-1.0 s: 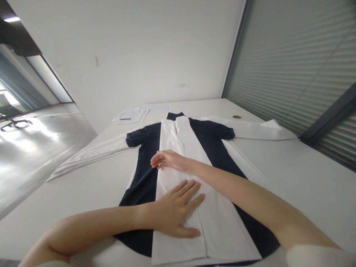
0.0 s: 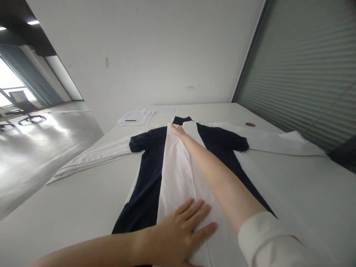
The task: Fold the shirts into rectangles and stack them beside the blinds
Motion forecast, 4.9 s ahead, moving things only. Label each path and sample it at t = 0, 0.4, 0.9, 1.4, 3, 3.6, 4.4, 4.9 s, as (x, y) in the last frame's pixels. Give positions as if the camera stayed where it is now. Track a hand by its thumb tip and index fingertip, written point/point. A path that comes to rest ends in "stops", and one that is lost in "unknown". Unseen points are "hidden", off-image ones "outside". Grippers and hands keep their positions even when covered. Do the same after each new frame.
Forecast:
white shirt folded lengthwise: (188, 174) (188, 174) (188, 174) (188, 174) (188, 174) (188, 174) (191, 182) (192, 182)
left hand: outside/(218, 224) outside/(218, 225) outside/(220, 228) outside/(233, 264) outside outside/(178, 265) outside (164, 228)/(170, 228)

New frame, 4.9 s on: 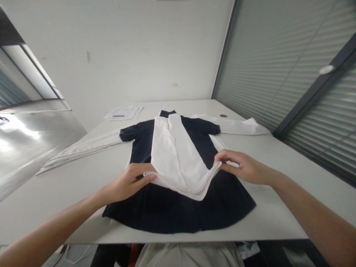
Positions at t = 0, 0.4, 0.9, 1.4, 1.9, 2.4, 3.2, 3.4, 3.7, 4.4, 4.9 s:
white shirt folded lengthwise: (176, 156) (177, 146) (175, 145) (176, 156) (176, 160) stops
left hand: (154, 175)/(158, 179) (159, 134)/(155, 143) (156, 132)/(156, 140) (150, 196)/(158, 200) (153, 192)/(166, 172) (150, 193)/(169, 182) (151, 210)/(173, 191) (152, 214)/(176, 197) (141, 246)/(177, 202) unknown
right hand: (216, 165)/(214, 166) (197, 132)/(198, 131) (195, 138)/(194, 139) (218, 186)/(205, 176) (211, 175)/(197, 173) (210, 178)/(197, 176) (217, 204)/(202, 199) (219, 212)/(209, 207) (218, 193)/(203, 187) (215, 210)/(202, 206) (179, 227)/(172, 221)

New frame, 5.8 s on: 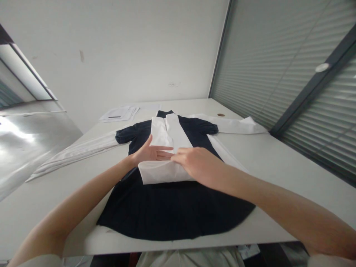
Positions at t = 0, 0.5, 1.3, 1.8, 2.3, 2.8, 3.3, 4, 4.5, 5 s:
white shirt folded lengthwise: (170, 156) (172, 148) (172, 147) (172, 147) (172, 149) stops
left hand: (153, 134)/(173, 150) (154, 142)/(160, 149) (148, 166)/(142, 170) (152, 164)/(144, 170) (153, 170)/(143, 174) (153, 168)/(141, 174) (149, 168)/(142, 174) (170, 162)/(167, 149) (168, 163)/(167, 150) (176, 144)/(178, 135)
right hand: (180, 162)/(175, 166) (168, 135)/(166, 139) (197, 155)/(205, 161) (196, 152)/(201, 156) (200, 161)/(204, 162) (200, 160)/(207, 155) (201, 161)/(204, 160) (170, 159)/(171, 148) (183, 157)/(185, 147) (177, 145)/(175, 136)

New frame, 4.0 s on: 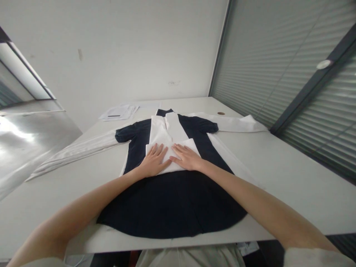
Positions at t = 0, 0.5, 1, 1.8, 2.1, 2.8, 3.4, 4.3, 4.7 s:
left hand: (170, 161)/(167, 148) (168, 162)/(166, 149) (175, 143)/(177, 134) (168, 120)/(165, 117) (169, 117)/(164, 116) (173, 137)/(168, 135) (160, 125)/(156, 125) (150, 159)/(146, 164) (151, 162)/(147, 160)
right hand: (169, 158)/(171, 147) (183, 156)/(185, 146) (176, 144)/(175, 135) (177, 143)/(176, 136) (177, 143)/(176, 136) (183, 129)/(183, 127) (182, 135)/(182, 133) (194, 153)/(200, 159) (198, 152)/(198, 155)

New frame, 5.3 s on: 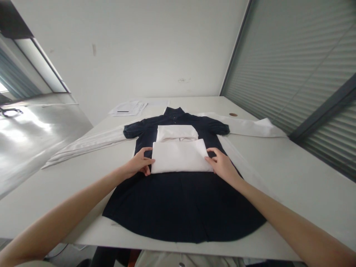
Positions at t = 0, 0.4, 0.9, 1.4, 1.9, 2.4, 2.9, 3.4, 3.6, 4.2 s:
left hand: (158, 160)/(152, 150) (159, 161)/(151, 148) (160, 166)/(152, 148) (167, 155)/(169, 151) (173, 164)/(173, 151) (169, 140)/(172, 136) (168, 138)/(170, 139) (171, 140)/(171, 140) (171, 142)/(171, 141) (173, 143)/(173, 143)
right hand: (206, 157)/(206, 153) (207, 157)/(207, 151) (208, 160)/(206, 153) (192, 150)/(190, 146) (186, 164)/(186, 151) (190, 142)/(191, 140) (185, 137)/(185, 140) (184, 140)/(185, 142) (184, 142)/(184, 143) (184, 144)/(185, 146)

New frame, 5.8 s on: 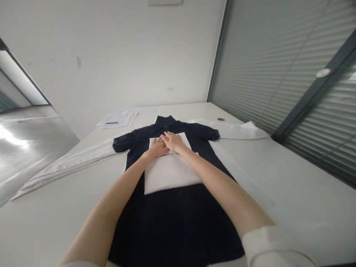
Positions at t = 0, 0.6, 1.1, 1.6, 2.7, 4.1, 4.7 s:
white shirt folded lengthwise: (172, 163) (172, 163) (172, 163) (174, 163) (174, 163) (176, 167) (177, 170)
left hand: (170, 146)/(171, 138) (157, 147)/(157, 140) (178, 155)/(183, 152) (184, 151)/(185, 152) (174, 150)/(178, 142) (146, 161)/(147, 160) (149, 160)/(158, 153)
right hand: (163, 135)/(164, 133) (175, 147)/(176, 138) (188, 154)/(188, 144) (195, 154)/(195, 155) (183, 144)/(184, 147) (196, 152)/(197, 148) (194, 156)/(186, 152)

